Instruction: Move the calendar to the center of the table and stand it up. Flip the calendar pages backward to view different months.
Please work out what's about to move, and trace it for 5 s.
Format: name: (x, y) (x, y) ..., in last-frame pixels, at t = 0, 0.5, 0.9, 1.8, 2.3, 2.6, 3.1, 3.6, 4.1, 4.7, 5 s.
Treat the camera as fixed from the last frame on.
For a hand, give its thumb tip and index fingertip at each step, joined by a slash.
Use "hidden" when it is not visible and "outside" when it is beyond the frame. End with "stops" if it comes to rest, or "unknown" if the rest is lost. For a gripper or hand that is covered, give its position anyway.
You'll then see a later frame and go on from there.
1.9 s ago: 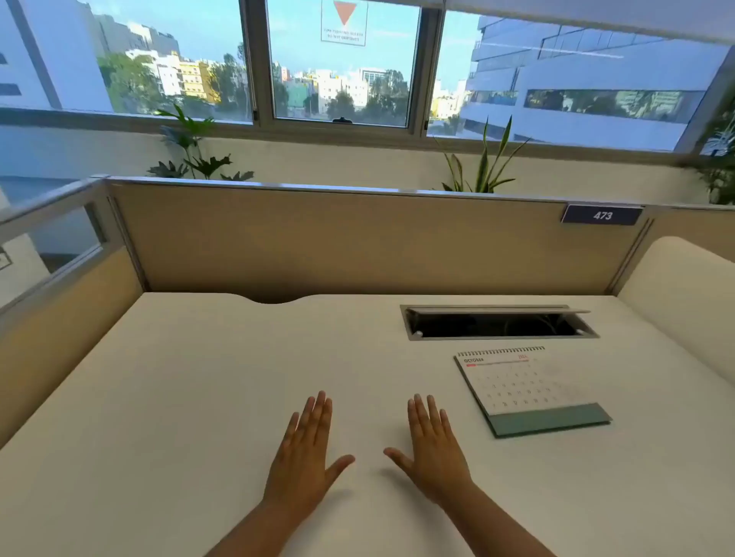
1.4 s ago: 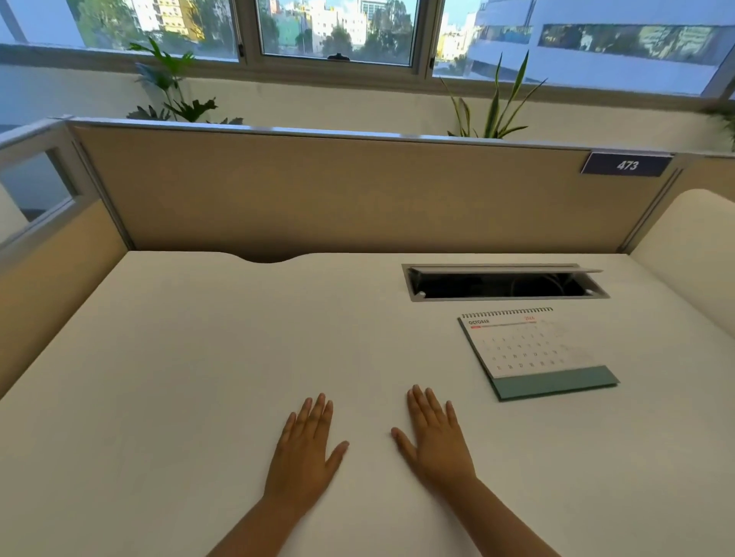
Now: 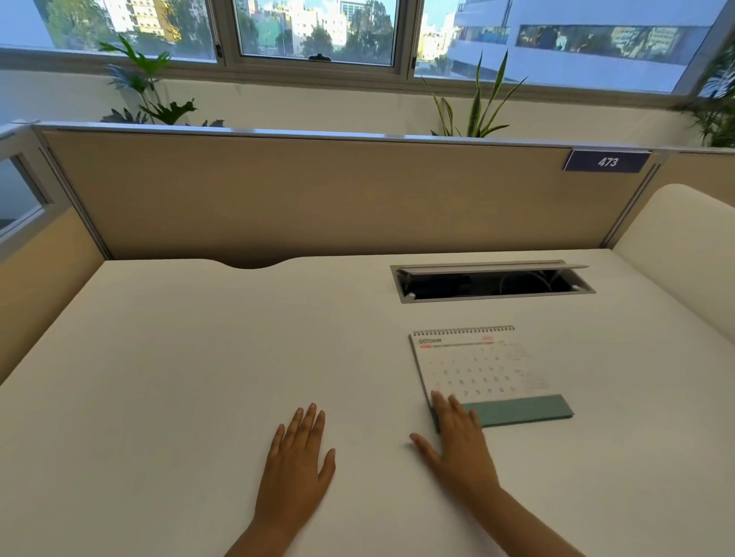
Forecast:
spiral-bound desk calendar with green base: (487, 377) (422, 426) (405, 426) (377, 372) (373, 379) stops
left hand: (327, 441)/(317, 421) (319, 438)/(319, 423) (352, 419)/(325, 399) (278, 372)/(304, 372) (293, 397)/(303, 389) (294, 438)/(293, 412) (291, 446)/(292, 411) stops
right hand: (412, 432)/(434, 389) (435, 425)/(469, 401) (459, 412)/(486, 412) (450, 370)/(447, 365) (436, 394)/(445, 370) (424, 430)/(450, 396) (437, 436)/(445, 409) (439, 435)/(448, 418) (433, 435)/(445, 404) (441, 437)/(444, 419) (431, 430)/(446, 401)

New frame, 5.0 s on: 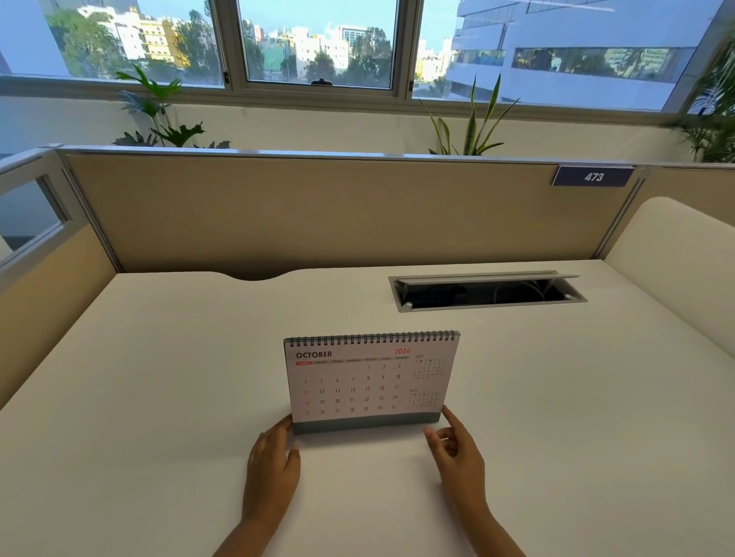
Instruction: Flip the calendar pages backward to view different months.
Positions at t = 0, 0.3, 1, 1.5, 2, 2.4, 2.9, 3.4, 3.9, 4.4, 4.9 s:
left hand: (292, 448)/(292, 417) (291, 450)/(292, 415) (290, 448)/(294, 413) (289, 448)/(293, 413) (302, 452)/(305, 423) (291, 449)/(292, 416) (290, 450)/(292, 417) (291, 452)/(292, 418) (305, 450)/(304, 424) (285, 450)/(296, 419) (289, 450)/(291, 418)
right hand: (425, 430)/(439, 403) (437, 421)/(439, 427) (444, 423)/(443, 418) (446, 419)/(445, 417) (468, 396)/(439, 397) (407, 316)/(410, 293) (447, 365)/(472, 346) (423, 407)/(441, 383) (469, 392)/(430, 400) (437, 344)/(416, 317) (439, 336)/(417, 315)

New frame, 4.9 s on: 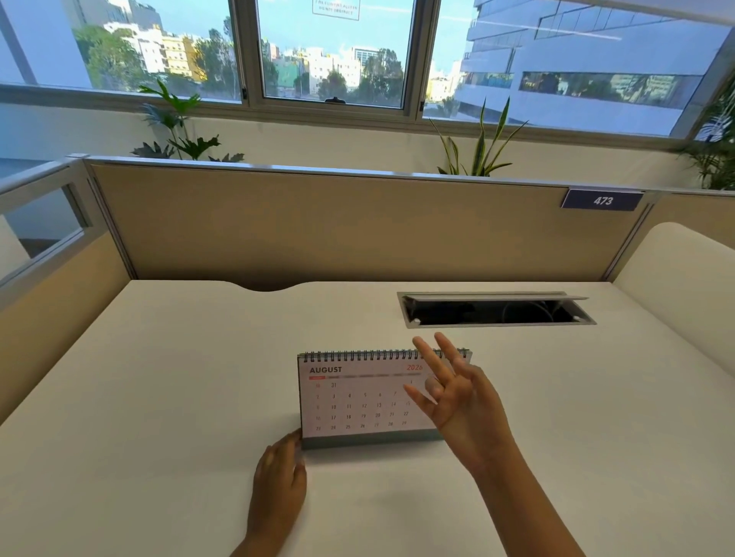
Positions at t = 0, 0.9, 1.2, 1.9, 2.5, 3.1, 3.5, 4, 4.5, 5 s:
right hand: (455, 355)/(431, 334) (450, 460)/(452, 419) (449, 455)/(448, 452) (454, 453)/(445, 462) (452, 449)/(452, 455) (461, 450)/(466, 445) (476, 416)/(436, 416) (452, 349)/(419, 318) (456, 376)/(443, 369) (452, 460)/(458, 425)

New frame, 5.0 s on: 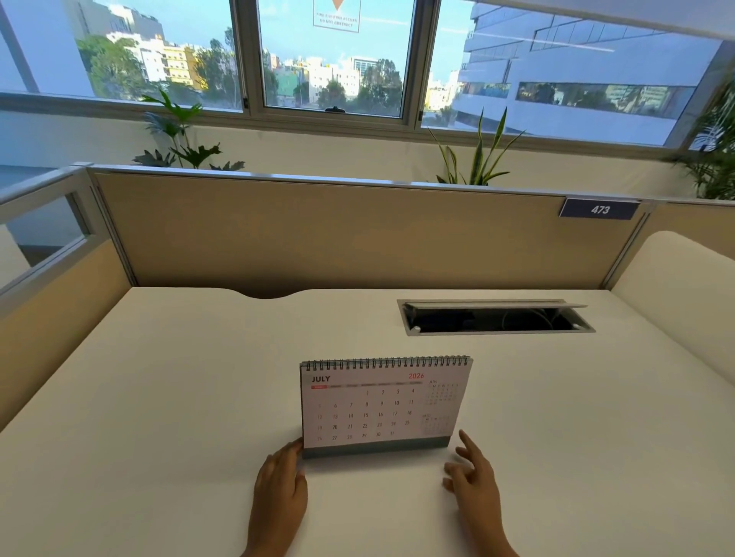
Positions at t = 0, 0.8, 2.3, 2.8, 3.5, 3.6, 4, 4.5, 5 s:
right hand: (452, 468)/(458, 433) (461, 468)/(455, 440) (488, 392)/(447, 373) (487, 355)/(436, 331) (484, 387)/(458, 384) (475, 407)/(467, 401) (443, 432)/(453, 411) (453, 440)/(452, 452) (458, 445)/(463, 429)

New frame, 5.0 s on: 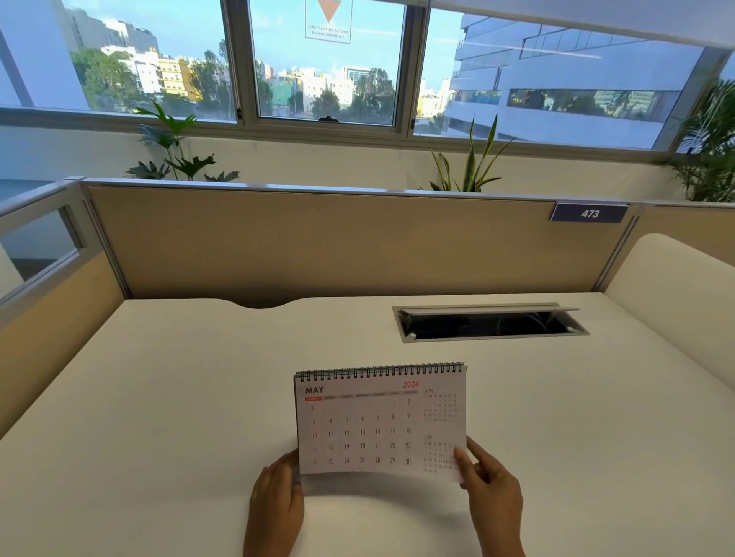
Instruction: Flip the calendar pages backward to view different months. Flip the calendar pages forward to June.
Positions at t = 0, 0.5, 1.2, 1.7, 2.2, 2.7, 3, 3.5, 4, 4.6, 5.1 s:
left hand: (290, 497)/(297, 458) (295, 489)/(291, 462) (290, 496)/(296, 458) (291, 496)/(294, 459) (290, 497)/(294, 458) (294, 490)/(300, 450) (290, 491)/(297, 464) (291, 499)/(296, 459) (290, 496)/(295, 458) (280, 461)/(290, 440) (295, 356)/(309, 373)
right hand: (455, 452)/(460, 436) (449, 431)/(423, 413) (460, 373)/(433, 357) (461, 416)/(468, 399) (448, 438)/(456, 415) (451, 441)/(444, 447) (524, 376)/(467, 372) (486, 346)/(439, 340) (448, 349)/(461, 378) (433, 349)/(444, 346) (438, 352)/(459, 325)

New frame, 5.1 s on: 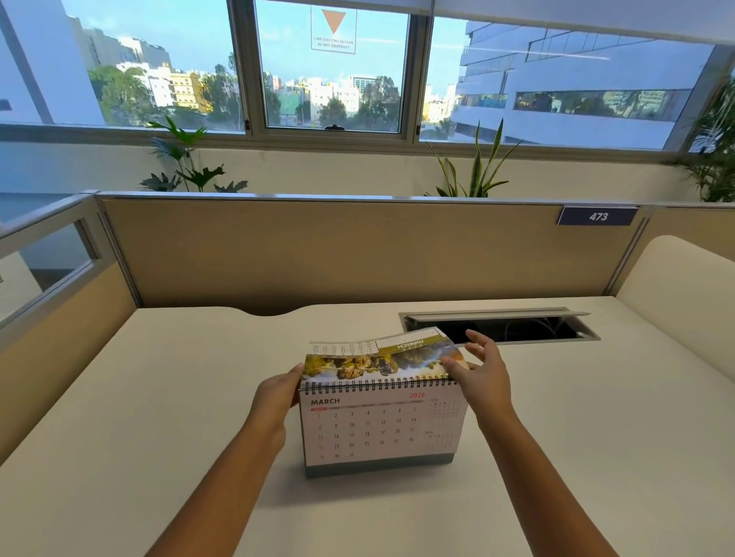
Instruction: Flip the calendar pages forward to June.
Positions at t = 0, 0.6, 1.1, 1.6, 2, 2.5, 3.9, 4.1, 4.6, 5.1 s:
left hand: (302, 364)/(316, 381) (313, 345)/(313, 344) (307, 341)/(321, 345) (318, 367)/(319, 361) (314, 353)/(312, 348) (313, 352)/(304, 332) (310, 348)/(303, 338) (310, 350)/(302, 340) (293, 369)/(295, 361) (285, 444)/(308, 441)
right hand: (444, 359)/(466, 331) (457, 354)/(475, 339) (468, 351)/(458, 346) (497, 349)/(461, 349) (456, 362)/(456, 343) (455, 364)/(456, 342) (476, 351)/(453, 341) (472, 352)/(454, 343) (487, 371)/(468, 360) (482, 414)/(449, 419)

